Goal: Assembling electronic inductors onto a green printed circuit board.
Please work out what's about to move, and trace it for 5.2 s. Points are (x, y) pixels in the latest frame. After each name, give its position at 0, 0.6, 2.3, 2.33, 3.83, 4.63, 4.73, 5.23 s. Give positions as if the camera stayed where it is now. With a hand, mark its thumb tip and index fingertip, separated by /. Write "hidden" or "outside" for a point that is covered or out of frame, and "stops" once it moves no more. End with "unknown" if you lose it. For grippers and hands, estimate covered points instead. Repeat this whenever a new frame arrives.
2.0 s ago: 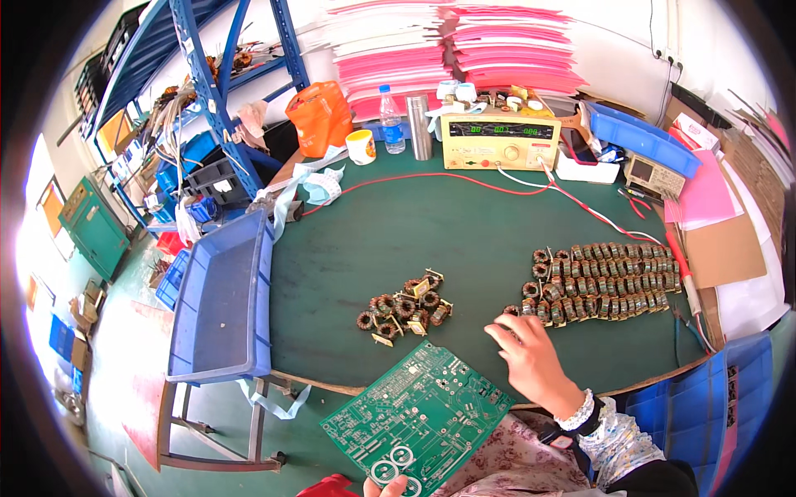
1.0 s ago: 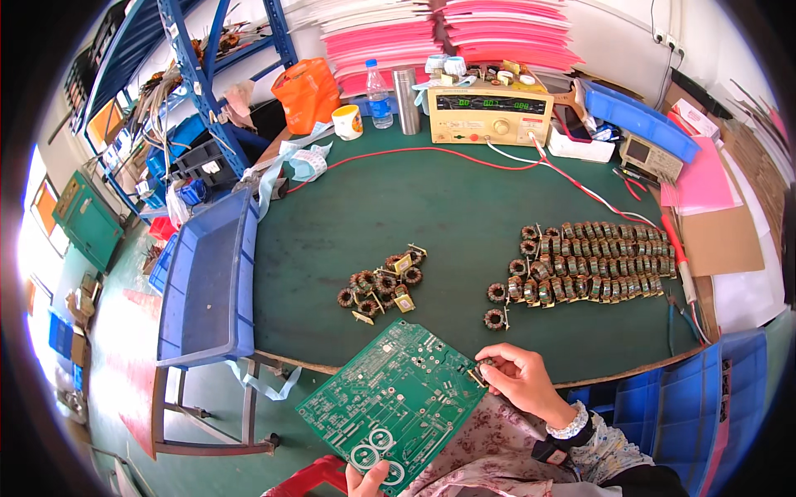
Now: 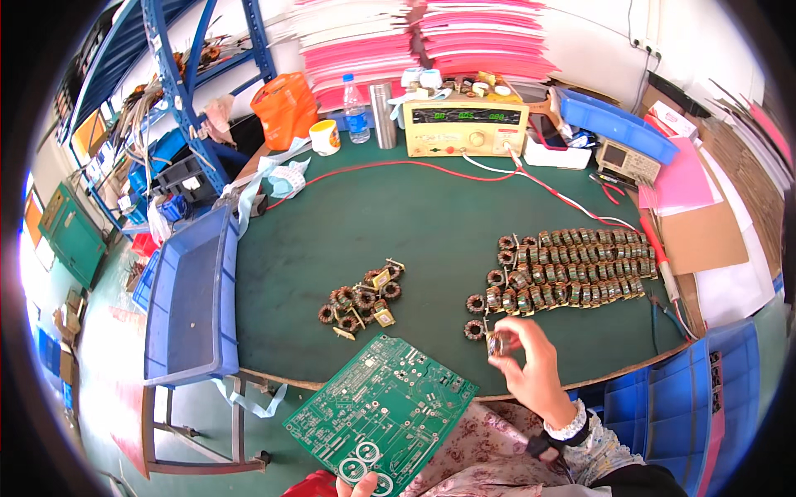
copper toroidal inductor: (498, 344) (495, 326) stops
copper toroidal inductor: (383, 314) (388, 312) (449, 394) (450, 393) (513, 325) stops
copper toroidal inductor: hidden hidden (370, 312) (370, 312) (421, 320) (477, 378) (477, 379) (459, 389)
right hand: (493, 359)/(497, 331) (415, 338)/(392, 314) (456, 402)/(439, 383) (455, 403)/(440, 382) (427, 331)/(432, 320) (477, 391)/(470, 368) (479, 391)/(471, 370) (462, 401)/(451, 382)

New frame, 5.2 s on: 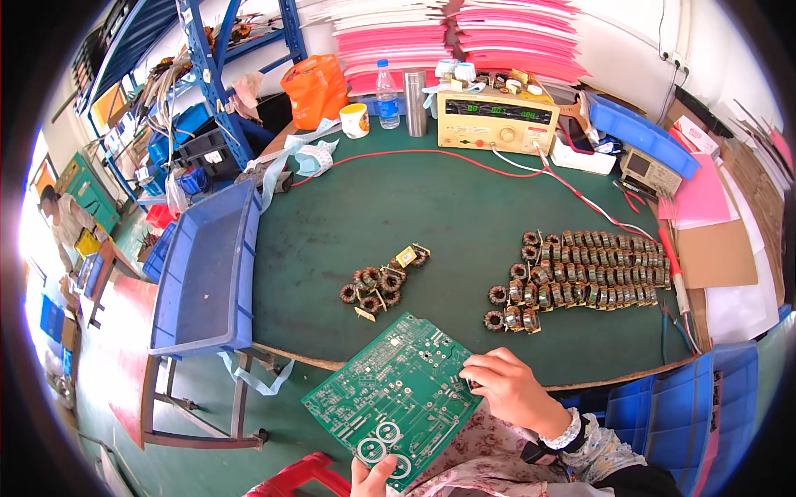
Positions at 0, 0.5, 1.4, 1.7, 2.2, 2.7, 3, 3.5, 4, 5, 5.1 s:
green printed circuit board: (397, 396) (401, 391) (384, 405) (389, 398) (390, 399) (390, 398) (392, 399) (388, 399) (395, 394) (383, 405) (380, 404)
copper toroidal inductor: (474, 379) (555, 321) (546, 320) stops
copper toroidal inductor: (405, 257) (405, 257) (408, 270) (442, 317) (463, 333) (490, 373) (485, 373) (466, 381) (557, 322) stops
copper toroidal inductor: (391, 296) (391, 296) (391, 296) (391, 296) (391, 296) (391, 296) (391, 296) (391, 296) (391, 296) (427, 322) (431, 327)
left hand: (390, 458)/(395, 443) (384, 456)/(388, 444) (366, 467)/(369, 452) (370, 459)/(374, 446) (376, 461)/(378, 445) (379, 461)/(380, 441) (383, 463)/(382, 440) (385, 462)/(385, 439) (378, 459)/(382, 443) (363, 466)/(366, 453) (363, 465)/(366, 452)
right hand: (475, 392)/(467, 371) (548, 334)/(553, 307) (419, 298)/(406, 282) (468, 336)/(448, 321) (472, 352)/(456, 342) (493, 384)/(495, 371) (490, 379)/(482, 365) (471, 389)/(459, 372) (548, 339)/(555, 311) (433, 336)/(427, 320) (440, 344)/(436, 327)

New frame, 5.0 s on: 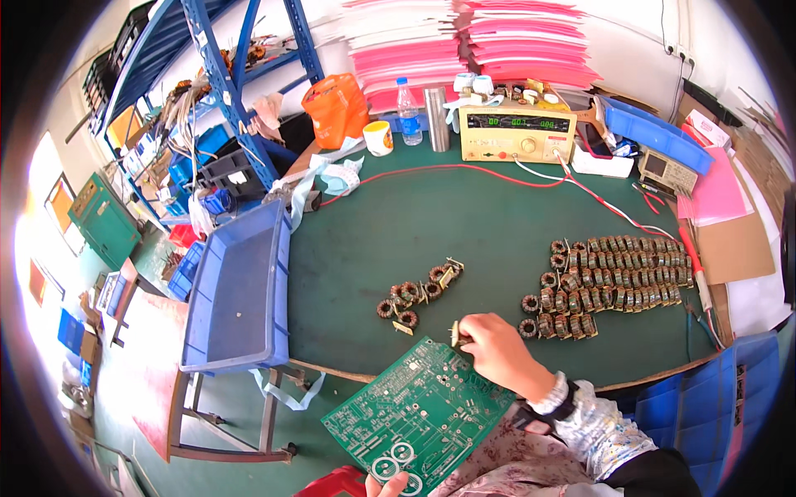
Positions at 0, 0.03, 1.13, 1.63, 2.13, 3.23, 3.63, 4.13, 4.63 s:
green printed circuit board: (419, 415) (417, 414) (425, 409) (429, 401) (428, 410) (425, 404) (422, 407) (436, 405) (442, 396)
copper toroidal inductor: (463, 333) (468, 338) (505, 389) (609, 323) (602, 322) stops
copper toroidal inductor: (405, 321) (405, 321) (405, 321) (405, 321) (405, 321) (517, 372) (508, 381) (517, 386) (526, 378)
left hand: (399, 476)/(402, 463) (399, 474)/(402, 461) (408, 469)/(413, 455) (411, 469)/(416, 457) (413, 470)/(416, 454) (407, 459)/(413, 451) (397, 470)/(404, 461) (409, 469)/(416, 459) (427, 462)/(434, 447)
right hand: (468, 346)/(462, 330) (475, 354)/(471, 337) (499, 403)/(497, 379) (607, 337)/(609, 310) (469, 353)/(452, 331) (512, 390)/(513, 364) (508, 390)/(507, 372) (525, 387)/(525, 370) (518, 396)/(520, 369)

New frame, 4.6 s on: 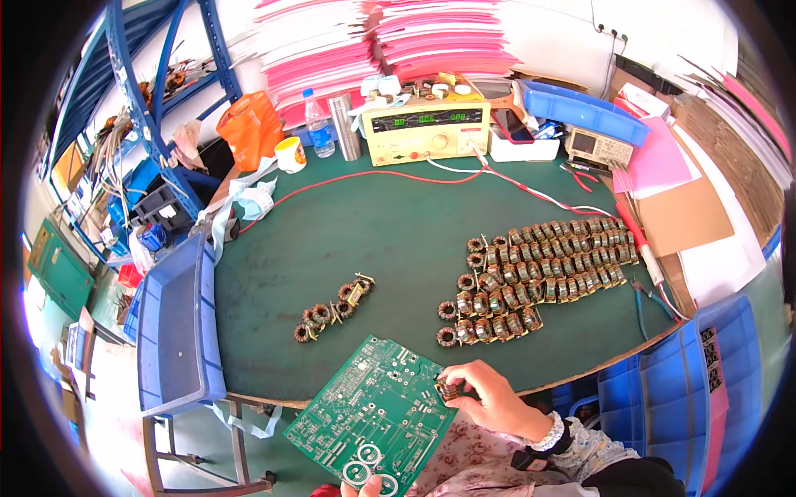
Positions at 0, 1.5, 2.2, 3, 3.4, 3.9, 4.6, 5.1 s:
green printed circuit board: (374, 414) (379, 412) (350, 428) (357, 423) (357, 421) (362, 413) (368, 395) (368, 391)
copper toroidal inductor: (450, 389) (527, 315) (543, 314) stops
copper toroidal inductor: (363, 285) (363, 285) (385, 313) (437, 384) (427, 393) (562, 308) (498, 365) (405, 460)
copper toroidal inductor: (347, 292) (347, 292) (362, 317) (379, 325) stops
left hand: (374, 479)/(377, 464) (365, 476)/(366, 462) (348, 492)/(344, 479) (359, 483)/(355, 462) (360, 480)/(358, 460) (356, 488)/(357, 468) (369, 470)/(364, 445) (389, 481)/(377, 449)
right hand: (449, 406)/(443, 381) (526, 334)/(518, 311) (394, 328)/(373, 308) (437, 396)/(439, 378) (429, 400)/(422, 387) (559, 323)/(566, 296) (495, 384)/(502, 345) (412, 477)/(412, 454)

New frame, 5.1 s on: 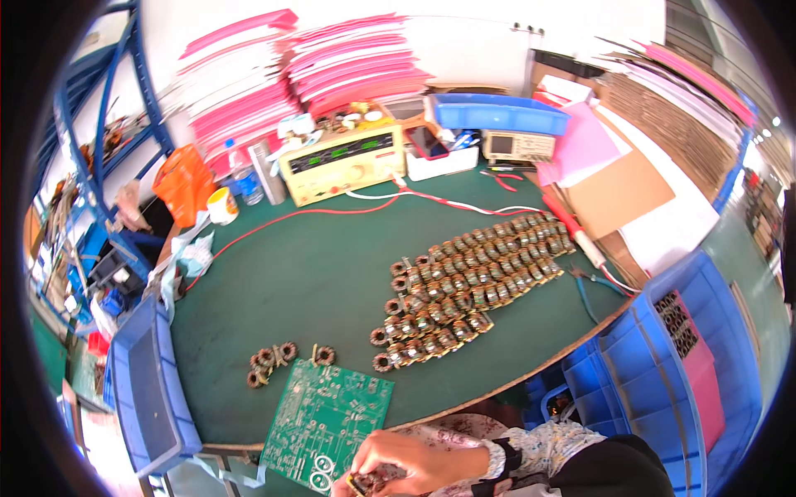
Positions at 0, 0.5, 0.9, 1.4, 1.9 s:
blue-handled pliers: (590, 287) (590, 287) (570, 301) (595, 292) (396, 495)
copper toroidal inductor: (366, 482) (371, 482) outside (381, 493) outside
left hand: outside/(346, 476) (369, 490)/(376, 477) (377, 491)/(391, 489) outside/(381, 490) outside
right hand: outside/(372, 476) (559, 307)/(568, 294) (570, 319)/(589, 292) (588, 311)/(593, 307) (411, 480)/(376, 469)

